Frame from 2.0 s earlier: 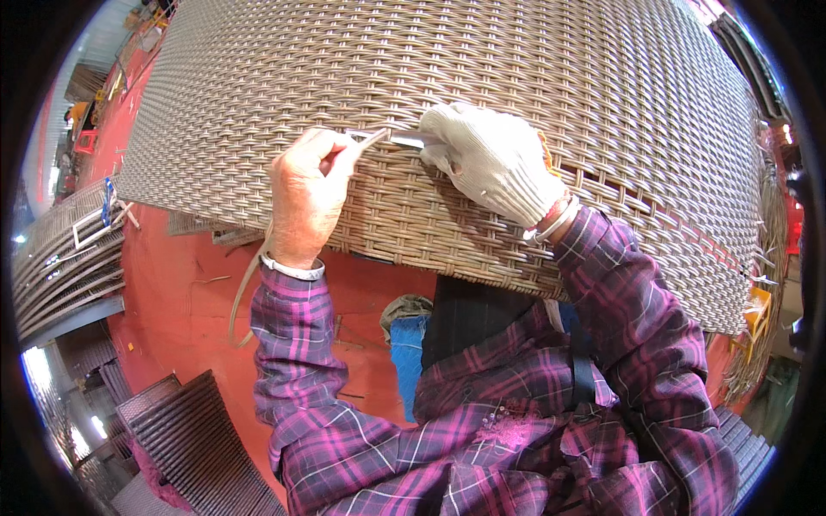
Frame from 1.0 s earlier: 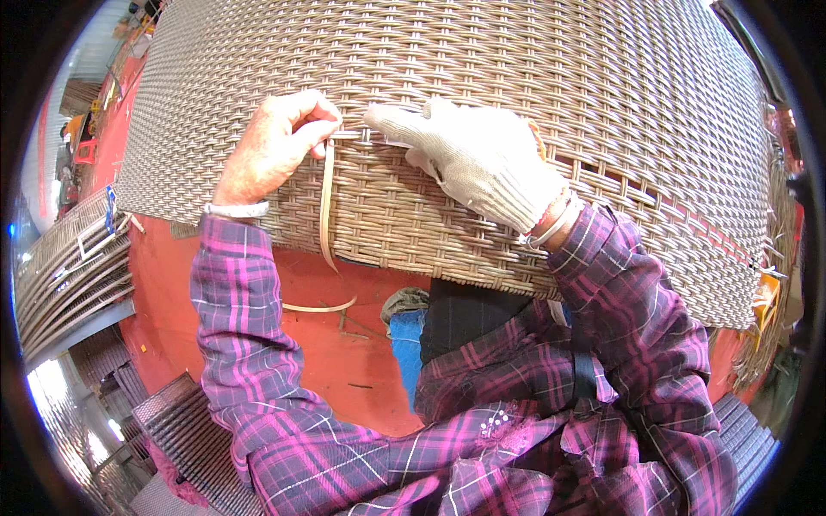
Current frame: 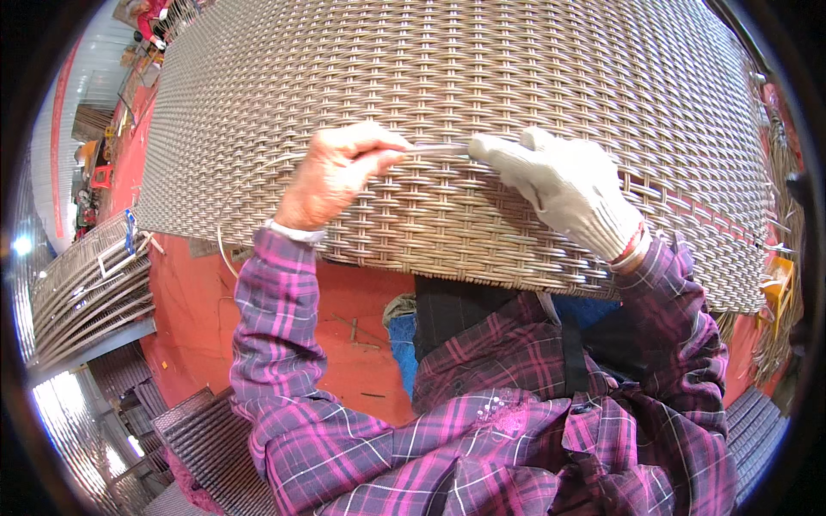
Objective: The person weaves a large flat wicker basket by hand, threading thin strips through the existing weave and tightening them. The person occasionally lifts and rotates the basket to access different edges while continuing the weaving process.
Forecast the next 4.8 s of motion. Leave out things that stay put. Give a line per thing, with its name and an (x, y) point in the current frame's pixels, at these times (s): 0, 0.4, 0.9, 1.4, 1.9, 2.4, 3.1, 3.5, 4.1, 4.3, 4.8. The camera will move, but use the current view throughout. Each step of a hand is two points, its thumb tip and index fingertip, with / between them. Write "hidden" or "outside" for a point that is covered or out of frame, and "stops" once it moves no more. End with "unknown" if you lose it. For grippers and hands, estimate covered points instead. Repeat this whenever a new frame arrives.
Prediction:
metal weaving blade with orange cord: (470, 152) (443, 151) (451, 149) (409, 150) (402, 154) (415, 153) (499, 150) (509, 149) (486, 155) (489, 155) (450, 153)
long tan wicker strip: (222, 248) (222, 238) (218, 245) (222, 243) (228, 246) (312, 279) (244, 271) stops
left hand: (394, 157)/(403, 147) (340, 142)/(342, 137) (347, 136)/(350, 129) (349, 154)/(351, 155) (367, 152)/(352, 165) (352, 152)/(358, 149) (452, 167)/(472, 145) (409, 126)/(410, 116) (404, 125)/(406, 120) (387, 116)/(386, 114) (401, 151)/(399, 149)
right hand: (525, 173)/(481, 142) (499, 159)/(477, 150) (480, 160)/(462, 136) (430, 163)/(419, 142) (417, 155)/(419, 145) (427, 165)/(397, 131) (548, 171)/(515, 150) (555, 173)/(519, 141) (523, 167)/(502, 143) (515, 173)/(504, 146) (468, 164)/(469, 144)

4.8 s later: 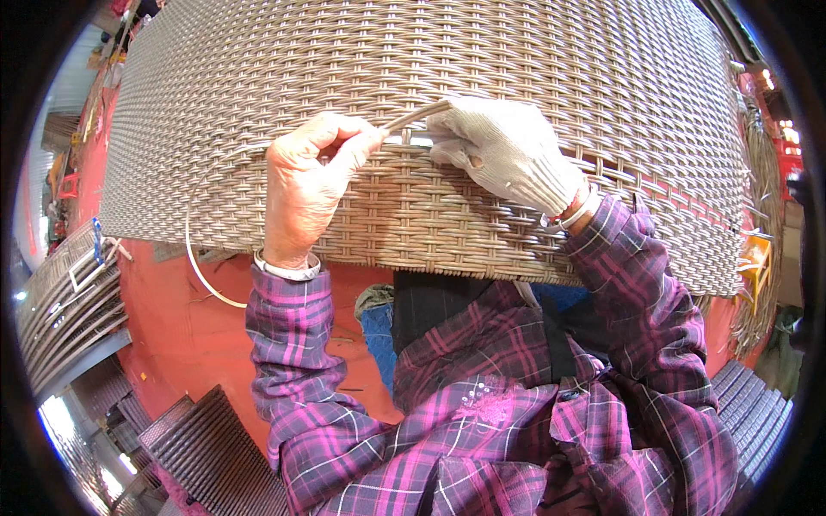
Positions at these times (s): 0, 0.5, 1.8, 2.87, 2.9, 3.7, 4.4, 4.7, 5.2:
metal weaving blade with orange cord: (421, 138) (416, 140) (451, 142) (534, 139) (533, 138) (478, 145) (477, 144) (482, 146) (551, 148)
long tan wicker strip: (206, 284) (203, 279) (204, 265) (234, 291) (235, 291) (242, 288) (216, 272) (218, 268) (243, 295)
left hand: (369, 137)/(367, 136) (365, 150)/(347, 166) (366, 145)/(371, 138) (465, 127)/(463, 117) (463, 128)/(462, 119) (416, 91)/(415, 83) (434, 138)/(409, 145) (408, 138)/(413, 134) (450, 137)/(475, 116)
right hand: (440, 149)/(441, 128) (434, 143)/(434, 129) (481, 152)/(468, 135) (576, 144)/(563, 132) (575, 141)/(563, 133) (492, 158)/(499, 139) (488, 153)/(496, 136) (490, 162)/(498, 139) (580, 167)/(579, 146)

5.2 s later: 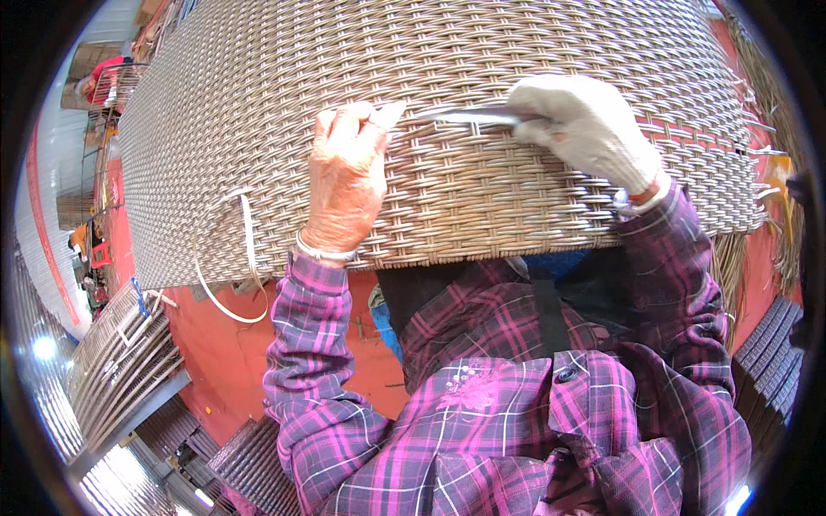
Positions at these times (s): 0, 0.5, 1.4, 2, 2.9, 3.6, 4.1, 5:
metal weaving blade with orange cord: (488, 115) (540, 91) (500, 119) (486, 113) (449, 133) (451, 134) (459, 132) (570, 97)
long tan wicker strip: (235, 316) (234, 298) (231, 297) (230, 288) (237, 294) (238, 290) (239, 289) (249, 289)
left hand: (382, 139)/(396, 112) (424, 134)/(437, 127) (357, 113)/(362, 114) (376, 114)/(382, 116) (384, 136)/(379, 141) (398, 142)/(381, 155) (419, 133)/(401, 144) (454, 137)/(469, 120)
right hand: (526, 124)/(519, 102) (562, 112)/(560, 86) (559, 117)/(524, 100) (535, 76)/(516, 73) (476, 131)/(475, 122) (472, 130)/(466, 122) (475, 138)/(470, 122) (599, 118)/(594, 93)

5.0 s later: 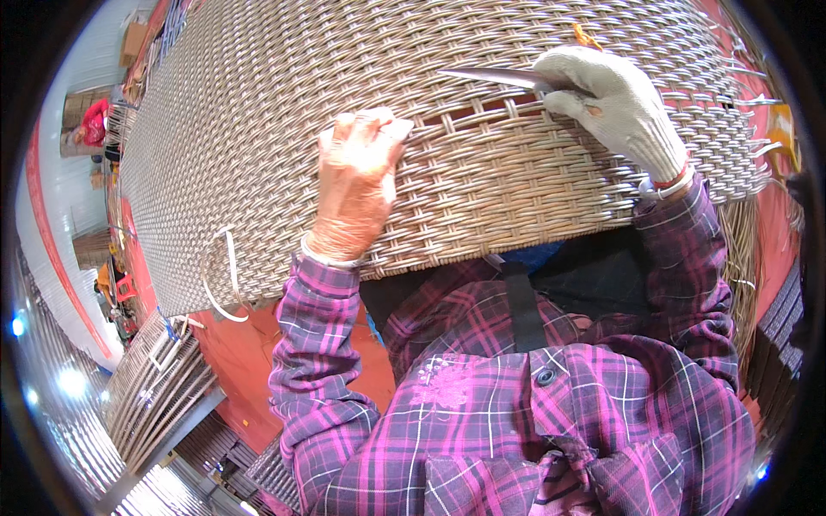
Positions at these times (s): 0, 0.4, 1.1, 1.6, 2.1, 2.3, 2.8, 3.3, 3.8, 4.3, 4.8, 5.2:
metal weaving blade with orange cord: (514, 79) (517, 83) (483, 100) (476, 93) (488, 90) (487, 91) (473, 89) (480, 122) (436, 132) (432, 132) (453, 130) (474, 126)
long tan wicker strip: (230, 317) (234, 307) (225, 314) (225, 299) (226, 294) (227, 296) (229, 290) (227, 290) (227, 314) (229, 313) (228, 299) (232, 310)
left hand: (396, 148)/(407, 129) (458, 122)/(474, 116) (369, 129)/(372, 126) (397, 136)/(394, 128) (404, 137)/(399, 131) (408, 138)/(401, 133) (407, 139)/(401, 132) (364, 131)/(363, 122) (377, 142)/(371, 149) (387, 151)/(366, 167) (390, 148)/(384, 150) (390, 152)/(394, 128)
right hand: (551, 95)/(539, 68) (540, 100)/(529, 69) (526, 63)/(501, 60) (506, 35)/(500, 41) (541, 35)/(525, 46) (544, 29)/(521, 42) (504, 32)/(513, 27) (522, 126)/(485, 100) (456, 132)/(452, 117) (459, 137)/(450, 118) (483, 135)/(474, 117) (504, 132)/(499, 112)

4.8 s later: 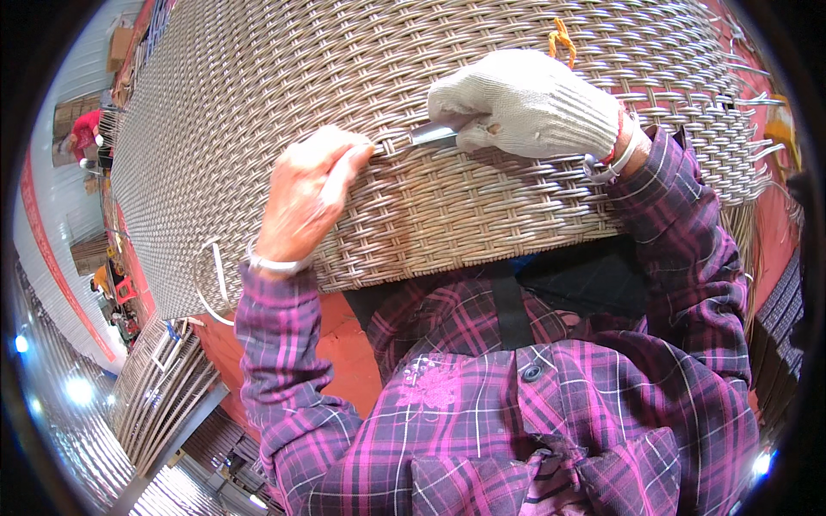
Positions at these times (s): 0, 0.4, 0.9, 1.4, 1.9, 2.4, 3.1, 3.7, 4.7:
metal weaving blade with orange cord: (434, 132) (455, 126) (541, 55) (509, 63) (624, 48) (664, 39) (661, 28) (659, 44) (683, 49)
long tan wicker strip: (217, 316) (222, 325) (232, 324) (408, 149) (480, 130) (453, 128) (166, 286) (156, 270) (480, 118)
left hand: (367, 154)/(363, 155) (370, 156)/(373, 131) (418, 134)/(427, 122) (564, 142)/(586, 122) unknown
right hand: (465, 136)/(455, 117) (487, 132)/(482, 110) (577, 86)/(565, 53) (545, 96)/(539, 68) (570, 70)/(551, 84) (685, 76)/(628, 119) (646, 43)/(615, 63) (639, 63)/(608, 84) (675, 70)/(645, 94)

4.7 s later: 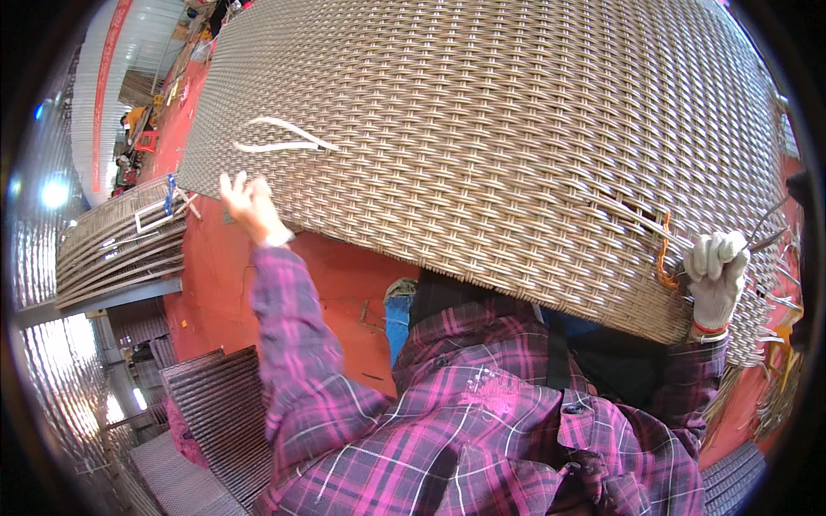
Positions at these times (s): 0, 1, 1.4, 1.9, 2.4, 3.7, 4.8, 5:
metal weaving blade with orange cord: (758, 245) (755, 360) (759, 420) (707, 378) (614, 273) (652, 220) (647, 220) (644, 231)
long tan wicker strip: (619, 210) (674, 241) (723, 284) (610, 289) (414, 203) (421, 189) (449, 182) (448, 184)
left hand: (260, 175)/(230, 167) (508, 231)/(521, 200) (690, 273)/(711, 256) (480, 258)/(478, 244) (550, 271)/(571, 249) (586, 157)/(586, 149) (595, 172)/(595, 163) (598, 169)/(596, 160)
right hand: (747, 255)/(723, 259) (770, 324)/(764, 327) (774, 403)/(783, 389) (754, 344)/(753, 327) (587, 265)/(571, 260) (676, 237)/(675, 220) (675, 214)/(668, 207) (657, 248)/(657, 225)

